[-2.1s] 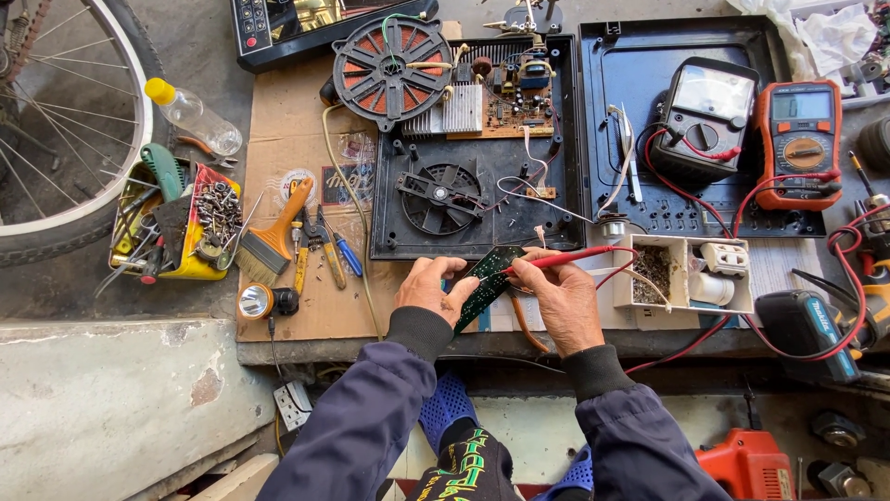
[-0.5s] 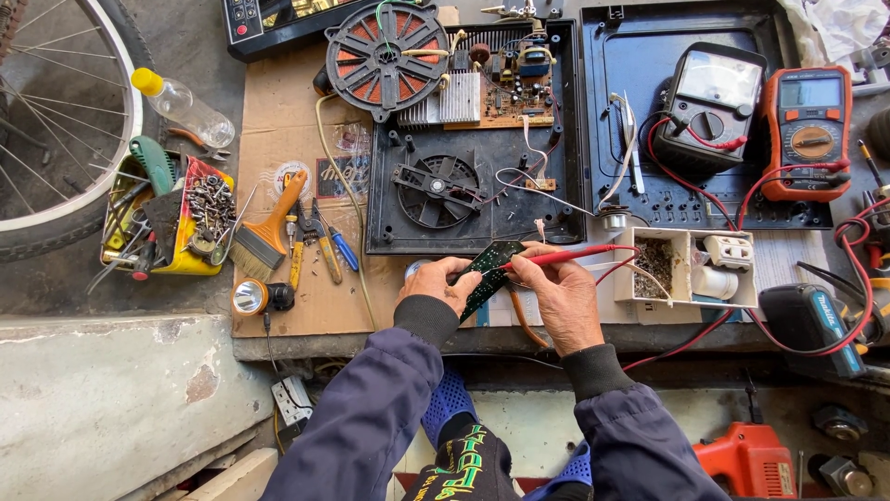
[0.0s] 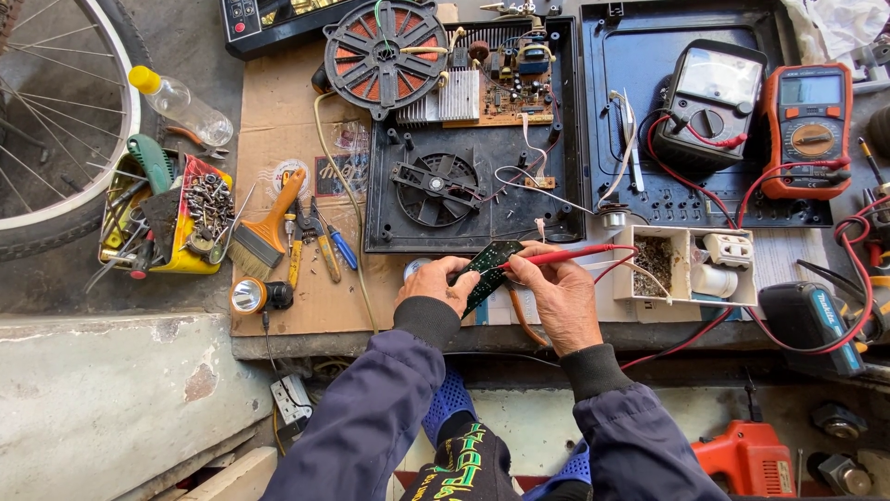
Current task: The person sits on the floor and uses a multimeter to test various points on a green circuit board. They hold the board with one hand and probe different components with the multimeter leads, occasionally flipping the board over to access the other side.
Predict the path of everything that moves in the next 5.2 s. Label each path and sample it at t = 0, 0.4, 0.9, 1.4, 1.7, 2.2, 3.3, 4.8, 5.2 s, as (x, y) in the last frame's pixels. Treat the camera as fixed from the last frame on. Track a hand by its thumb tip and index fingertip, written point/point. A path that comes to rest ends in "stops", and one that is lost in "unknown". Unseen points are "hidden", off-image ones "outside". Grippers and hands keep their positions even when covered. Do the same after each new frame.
green circuit board: (480, 278) (472, 285) (484, 296) (464, 304) (461, 300) (463, 290) (462, 291) (448, 309) (446, 318)
red multimeter probe: (563, 255) (579, 280) (580, 304) (576, 307) (580, 303) (577, 292) (576, 292) (576, 339) (557, 359)
left hand: (476, 274)/(471, 269) (479, 281)/(482, 272) (488, 298)/(489, 286) (483, 303)/(483, 289) (482, 297)/(482, 284) (487, 286)/(486, 273) (487, 287)/(487, 275) (472, 306)/(472, 294) (463, 319)/(457, 302)
right hand: (514, 259)/(517, 255) (529, 274)/(534, 270) (540, 296)/(541, 293) (543, 304)/(545, 299) (540, 298)/(542, 295) (540, 284)/(539, 284) (535, 285)/(535, 285) (527, 321)/(530, 311) (520, 344)/(529, 329)

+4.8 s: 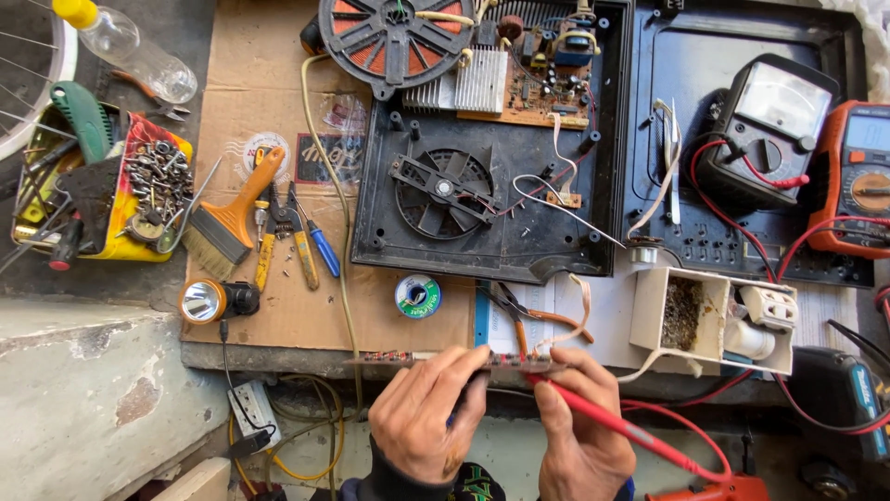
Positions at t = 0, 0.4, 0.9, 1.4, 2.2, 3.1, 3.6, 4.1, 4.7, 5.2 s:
green circuit board: (452, 360) (447, 370) (440, 375) (436, 376) (459, 361) (460, 334) stops
red multimeter probe: (605, 417) (579, 437) (595, 439) (599, 440) (616, 407) (616, 355) stops
left hand: (483, 364)/(485, 349) (471, 378)/(465, 358) (459, 380)/(461, 364) (457, 383)/(456, 365) (465, 364)/(471, 344) (505, 332)/(505, 310) stops
right hand: (545, 385)/(550, 371) (533, 411)/(545, 391) (539, 403)/(551, 394) (547, 406)/(556, 398) (561, 379)/(559, 370) (574, 334)/(571, 334) stops

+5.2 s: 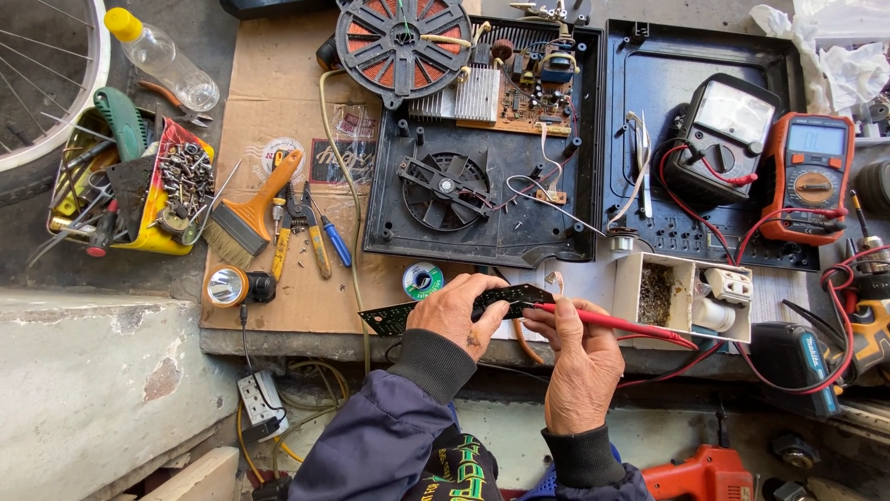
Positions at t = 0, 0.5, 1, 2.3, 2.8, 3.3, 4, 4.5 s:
green circuit board: (462, 308) (462, 309) (459, 319) (433, 346) (427, 355) (420, 348) (421, 350) (452, 318)
red multimeter probe: (601, 319) (600, 320) (606, 335) (566, 398) (538, 419) (534, 410) (553, 414) (596, 369)
left hand: (503, 302)/(503, 288) (503, 305)/(503, 290) (498, 321)/(502, 303) (464, 364)/(460, 340) (444, 378)/(444, 355) (448, 377)/(430, 341) (436, 358)/(433, 334) (469, 317)/(465, 298)
right hand: (564, 302)/(559, 304) (562, 303)/(560, 305) (562, 317)/(554, 312) (527, 380)/(528, 370) (509, 409)/(516, 398) (505, 400)/(508, 392) (519, 399)/(524, 397) (550, 349)/(546, 352)

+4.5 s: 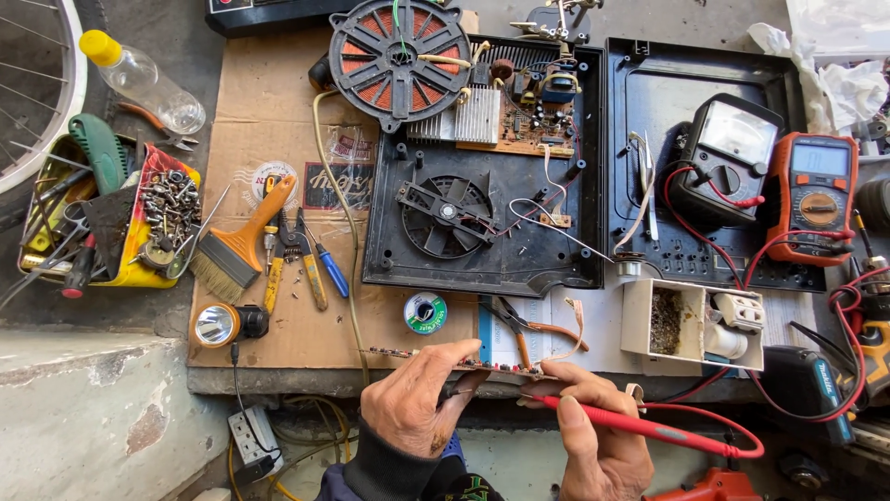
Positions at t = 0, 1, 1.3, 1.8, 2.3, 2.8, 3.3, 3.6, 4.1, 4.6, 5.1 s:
green circuit board: (462, 365) (455, 330) (457, 331) (455, 324) (444, 308) (468, 370) (454, 369) (465, 309) (452, 257) stops
red multimeter probe: (619, 422) (602, 338) (605, 343) (598, 339) (673, 351) outside outside (860, 466) (798, 349) (795, 349) (780, 350)
black multimeter probe: hidden (471, 414) (484, 422) (488, 385) (477, 375) (515, 434) (524, 431) (542, 392) (528, 361) (534, 371) (530, 368)
left hand: (478, 362)/(475, 342) (481, 392)/(494, 395) (497, 387)/(500, 369) (499, 349)/(496, 351) (503, 337)/(491, 340) (578, 396)/(541, 380) (584, 376)/(562, 367) (587, 317)/(582, 321) (565, 288)/(533, 297) (571, 291)/(523, 302) (570, 287)/(545, 299)
right hand: (568, 399)/(564, 400) (562, 330)/(560, 328) (563, 335)/(561, 334) (559, 328)/(563, 339) (625, 330)/(627, 329) outside outside/(765, 472) (716, 438)/(727, 406) (691, 325)/(687, 308) (700, 321)/(683, 315) (657, 340)/(662, 325)

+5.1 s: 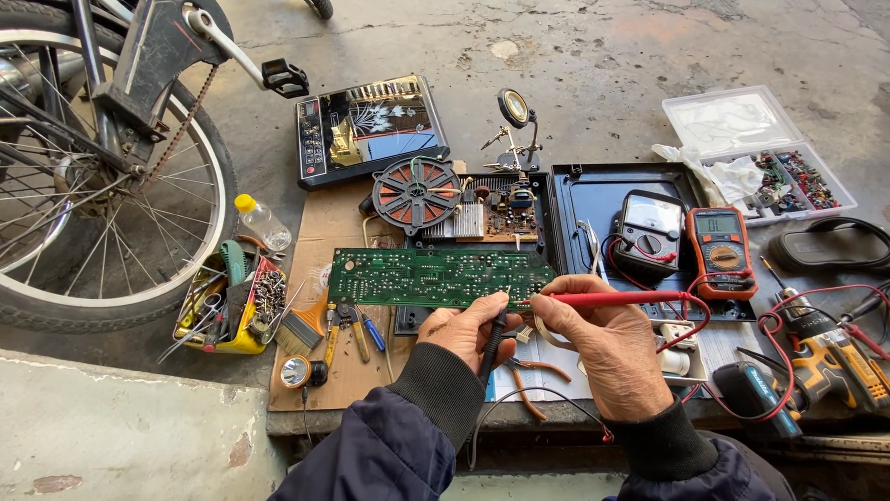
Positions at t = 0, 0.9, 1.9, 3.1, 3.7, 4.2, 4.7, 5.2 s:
green circuit board: (439, 278) (452, 282) (491, 266) (513, 260) (538, 262) (530, 269) (502, 296) (493, 305)
red multimeter probe: (595, 298) (616, 295) (663, 298) (690, 304) (708, 306) (699, 311) (662, 307) (655, 305)
black multimeter probe: (492, 344) (506, 341) (399, 435) (391, 322) (502, 376) (503, 313) (491, 297) (484, 305)
left hand: (504, 290)/(497, 305) (514, 290)/(522, 306) (388, 397)/(419, 378) (396, 393)/(410, 370) (558, 367)/(539, 356) (559, 290)/(568, 288) (554, 293)/(559, 303) (547, 304)/(551, 314)
right hand: (537, 301)/(544, 297) (549, 294)/(558, 290) (591, 287)/(603, 286) (612, 288)/(625, 287) (631, 287)/(646, 288) (624, 291)/(639, 290) (585, 304)/(598, 296) (576, 313)/(587, 299)

